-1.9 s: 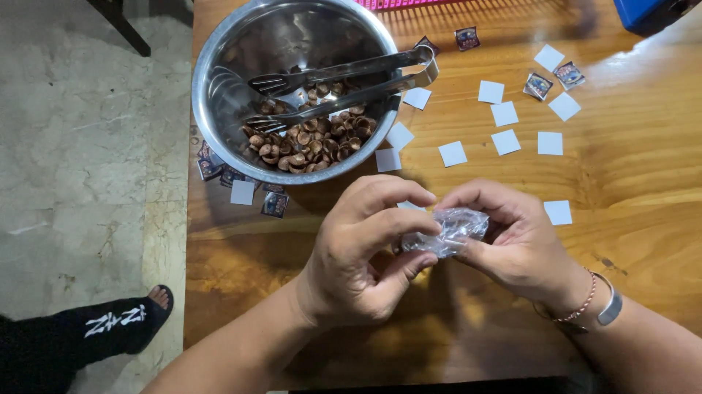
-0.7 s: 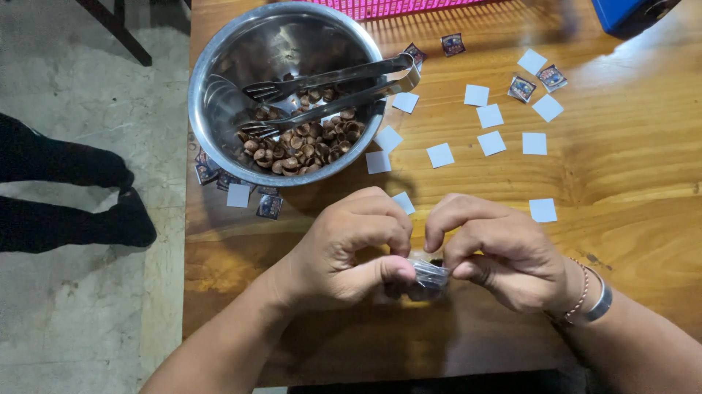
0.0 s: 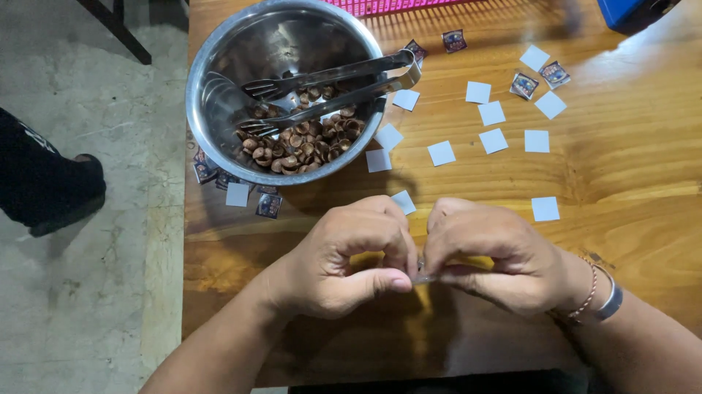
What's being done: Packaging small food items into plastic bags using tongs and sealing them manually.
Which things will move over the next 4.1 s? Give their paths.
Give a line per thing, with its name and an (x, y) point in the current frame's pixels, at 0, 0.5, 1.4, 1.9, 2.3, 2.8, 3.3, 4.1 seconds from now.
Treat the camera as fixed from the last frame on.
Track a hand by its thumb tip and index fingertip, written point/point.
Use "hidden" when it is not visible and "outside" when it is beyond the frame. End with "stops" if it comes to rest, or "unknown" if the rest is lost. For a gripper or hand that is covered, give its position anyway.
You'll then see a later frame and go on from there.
small clear plastic bag: (421, 278) (418, 294) (413, 314) (410, 314) (407, 318) (407, 315) (402, 297) (389, 277)
left hand: (412, 281)/(392, 284) (398, 296)/(413, 292) (413, 323)/(390, 307) (407, 333)/(389, 306) (406, 327)/(395, 312) (402, 319)/(388, 310) (401, 309)/(389, 301) (391, 265)/(383, 267)
right hand: (443, 276)/(433, 281) (449, 293)/(447, 294) (450, 306)/(446, 306) (436, 303)/(454, 310) (438, 312)/(420, 325) (442, 320)/(431, 325) (426, 288)/(410, 290) (426, 271)/(414, 275)

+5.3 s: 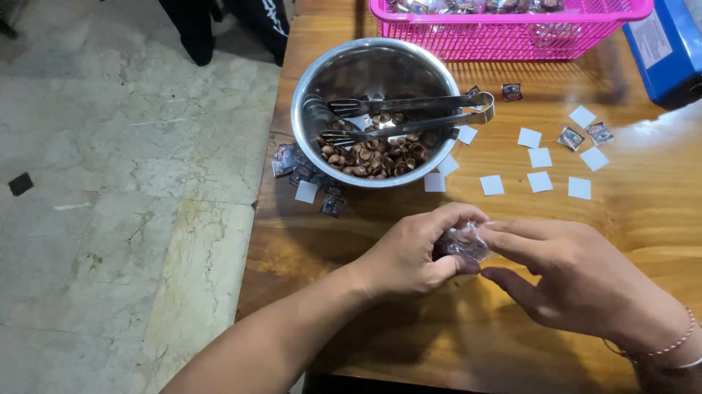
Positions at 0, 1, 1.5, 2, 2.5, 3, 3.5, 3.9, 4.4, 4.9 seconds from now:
small clear plastic bag: (463, 244) (465, 233) (471, 238) (460, 221) (452, 212) (449, 219) (467, 227) (463, 222) (459, 219) (453, 211)
metal tongs: (408, 117) (408, 117) (401, 120) (427, 118) (594, 161) (601, 196) (519, 119) (452, 117) (471, 114) (586, 169)
left hand: (473, 267)/(485, 227) (480, 263)/(481, 216) (471, 274)/(488, 219) (467, 253)/(475, 205) (459, 242)/(468, 197) (464, 240)/(466, 187) (464, 253)/(479, 209) (460, 248)/(471, 200) (460, 242)/(470, 198) (463, 238)/(459, 185)
right hand: (486, 272)/(473, 238) (472, 156)/(464, 119) (433, 134)/(425, 119) (472, 128)/(448, 135) (647, 197)/(602, 140) (654, 226)/(608, 162) (533, 149)/(523, 92) (487, 125)/(474, 120) (493, 130)/(462, 112) (639, 206)/(603, 144)

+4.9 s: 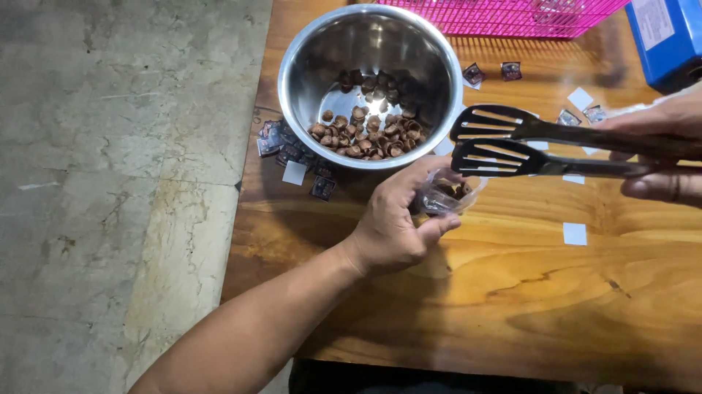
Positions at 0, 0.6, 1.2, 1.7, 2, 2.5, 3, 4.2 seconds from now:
small clear plastic bag: (449, 192) (449, 194) (458, 207) (465, 214) (459, 209) (460, 214) (461, 217) (461, 228)
metal tongs: (581, 150) (574, 152) (410, 94) stops
left hand: (458, 220)/(456, 164) (462, 219)/(463, 179) (464, 237)/(471, 191) (478, 249)/(481, 196) (470, 236)/(467, 192) (473, 217)/(475, 196) (475, 221)/(472, 215) (459, 202)/(462, 205)
right hand: (631, 188)/(601, 125) (607, 193)/(581, 128) (439, 105)/(420, 85) (497, 233)/(485, 184) (473, 229)/(466, 202) (470, 232)/(473, 214) (476, 225)/(474, 217) (468, 229)/(464, 209)

